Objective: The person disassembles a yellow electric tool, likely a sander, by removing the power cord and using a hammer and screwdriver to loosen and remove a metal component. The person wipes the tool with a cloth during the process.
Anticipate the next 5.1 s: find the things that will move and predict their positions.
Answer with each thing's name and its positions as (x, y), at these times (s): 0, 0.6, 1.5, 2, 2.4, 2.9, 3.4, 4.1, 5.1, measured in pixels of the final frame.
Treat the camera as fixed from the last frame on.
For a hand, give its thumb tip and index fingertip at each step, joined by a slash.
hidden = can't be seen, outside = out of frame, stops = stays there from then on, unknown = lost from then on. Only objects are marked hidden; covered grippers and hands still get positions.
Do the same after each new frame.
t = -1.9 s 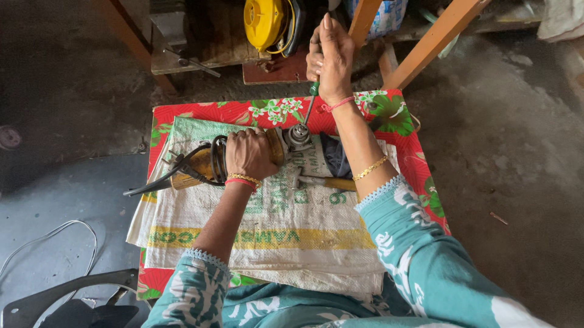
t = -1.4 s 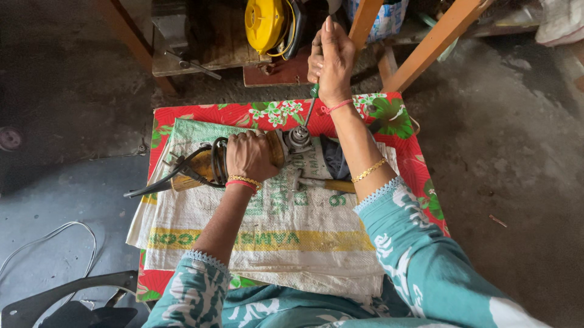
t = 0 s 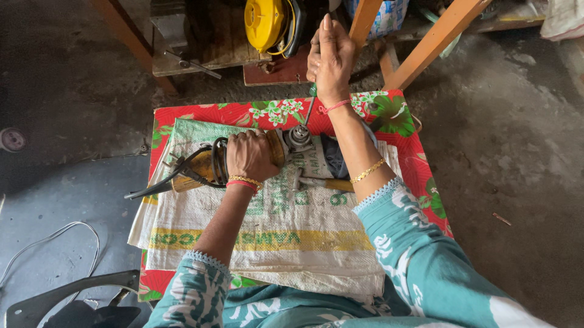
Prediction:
green-handled screwdriver: (314, 90) (323, 93) (336, 109) (360, 130) (350, 138) (338, 135) (320, 149) stops
left hand: (272, 165)/(253, 136) (272, 162)/(254, 136) (274, 171)/(260, 134) (268, 177)/(261, 133) (266, 143)/(253, 114) (270, 147)/(250, 125) (272, 151)/(244, 124) stops
right hand: (331, 20)/(322, 47) (356, 24)/(344, 47) (340, 67)/(346, 64) (389, 98)/(369, 104) (377, 111)/(362, 117) (355, 143)/(359, 139) (336, 152)/(331, 148) stops

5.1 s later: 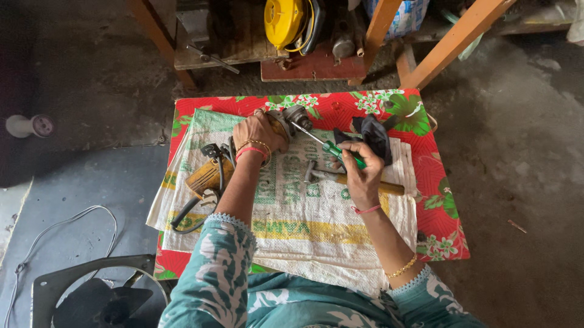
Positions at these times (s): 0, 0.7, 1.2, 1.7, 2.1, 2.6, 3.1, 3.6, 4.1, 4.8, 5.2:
green-handled screwdriver: (329, 147) (328, 151) (334, 147) (331, 147) (328, 146) (330, 144) (328, 141) (330, 142) (330, 144) (333, 143) (343, 135)
left hand: (284, 148)/(259, 121) (276, 140)/(259, 121) (279, 146)/(262, 126) (279, 140)/(261, 123) (278, 139)/(260, 119) (282, 143)/(261, 120) (296, 140)/(262, 112) (295, 136)/(267, 119) (294, 135)/(265, 117) stops
right hand: (344, 151)/(339, 147) (333, 156)/(329, 157) (335, 151)/(336, 149) (327, 147)/(337, 137) (328, 154)/(335, 149) (330, 146)/(337, 148) (328, 138)/(341, 143) (326, 145)/(337, 141) (324, 151)/(338, 142) (333, 148)/(341, 141) (344, 139)/(352, 134)

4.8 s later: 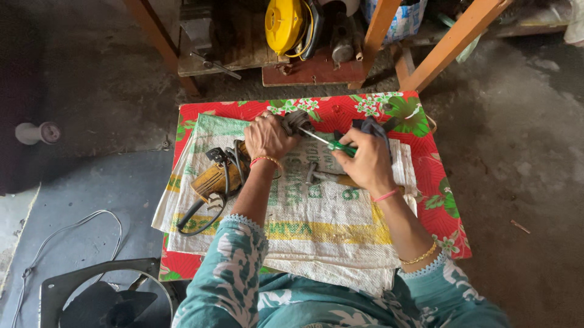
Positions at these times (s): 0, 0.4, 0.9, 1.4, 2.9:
green-handled screwdriver: (334, 146) (344, 138) (341, 137) stops
left hand: (296, 137)/(268, 126) (295, 135)/(269, 129) (293, 136)/(270, 131) (295, 135)/(270, 132) (306, 121)/(287, 114)
right hand: (334, 150)/(342, 143) (345, 142)/(353, 137) (341, 141)/(349, 138) stops

